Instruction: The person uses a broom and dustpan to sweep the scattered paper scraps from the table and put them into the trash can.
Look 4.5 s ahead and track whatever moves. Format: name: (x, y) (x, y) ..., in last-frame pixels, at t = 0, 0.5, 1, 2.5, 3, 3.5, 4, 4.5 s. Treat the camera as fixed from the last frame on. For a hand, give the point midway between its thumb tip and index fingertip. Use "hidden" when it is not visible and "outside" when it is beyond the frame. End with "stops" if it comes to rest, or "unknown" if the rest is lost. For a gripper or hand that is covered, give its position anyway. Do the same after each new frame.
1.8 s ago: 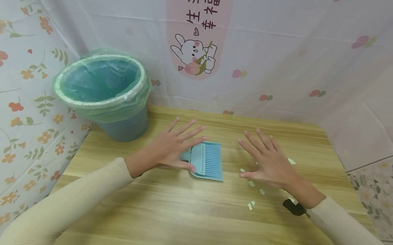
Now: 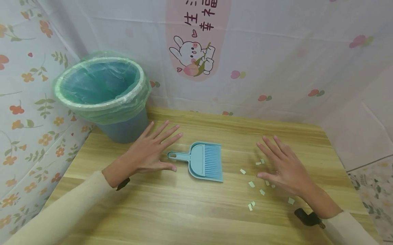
right hand: (259, 159) (261, 151) (248, 151) (189, 152) (179, 153) (174, 158) stops

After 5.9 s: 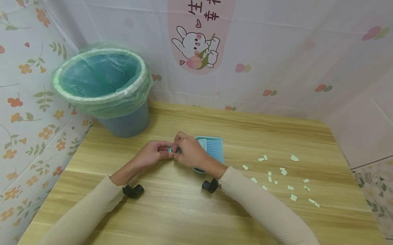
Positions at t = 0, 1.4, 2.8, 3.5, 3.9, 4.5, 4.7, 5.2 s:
left hand: (176, 151) (177, 151) (183, 153) stops
right hand: (176, 155) (193, 149) stops

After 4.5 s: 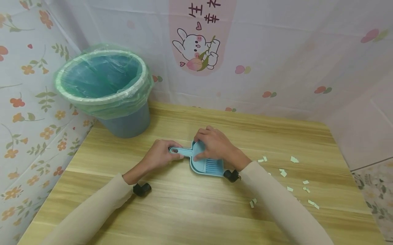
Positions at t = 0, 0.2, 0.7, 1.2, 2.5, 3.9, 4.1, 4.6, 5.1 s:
small light blue hand brush: (202, 157) (202, 156) (202, 156) (202, 154) (203, 155) (205, 152) (208, 151) (217, 149) (226, 153)
right hand: (196, 151) (196, 152) (195, 151) (193, 150) (185, 153) (191, 144) (198, 140) (222, 139) (243, 144)

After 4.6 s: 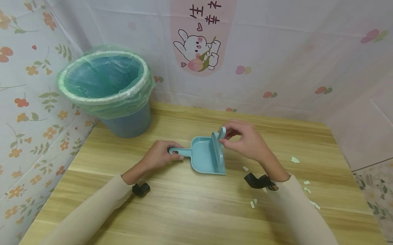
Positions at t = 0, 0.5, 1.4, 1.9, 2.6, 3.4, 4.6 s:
small light blue hand brush: (217, 149) (227, 153) (227, 155) (227, 155) (236, 151) (267, 153) (291, 182)
right hand: (223, 139) (243, 144) (247, 151) (247, 150) (255, 146) (288, 145) (303, 175)

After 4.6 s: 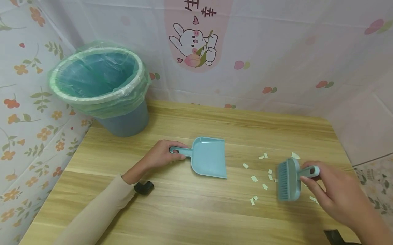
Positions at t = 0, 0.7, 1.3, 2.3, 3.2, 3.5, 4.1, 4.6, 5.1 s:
small light blue hand brush: (292, 180) (283, 181) (268, 173) (245, 163) (250, 163) (243, 162) (232, 160) (243, 156) (230, 161)
bunch of pale green paper scraps: (260, 176) (260, 176) (256, 178) (240, 171) (240, 167) (236, 166) (232, 164) (228, 162) (226, 164)
right hand: (304, 172) (290, 174) (274, 167) (250, 155) (255, 153) (248, 154) (238, 151) (248, 149) (234, 151)

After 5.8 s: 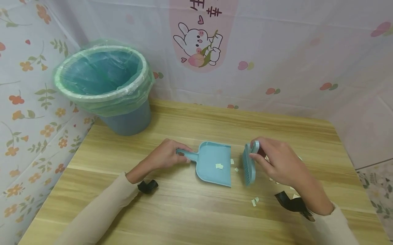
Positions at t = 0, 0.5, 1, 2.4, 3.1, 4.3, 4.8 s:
light blue dustpan: (213, 163) (212, 163) (212, 163) (211, 164) (211, 164) (209, 161) (208, 153)
small light blue hand brush: (249, 163) (237, 167) (244, 161) (241, 156) (263, 168) stops
bunch of pale green paper scraps: (223, 165) (219, 166) (221, 165) (216, 164) (216, 164) (213, 161) (213, 154)
left hand: (193, 158) (192, 158) (192, 158) (191, 160) (191, 159) (188, 156) (183, 148)
right hand: (252, 153) (242, 157) (248, 153) (255, 147) (277, 159) stops

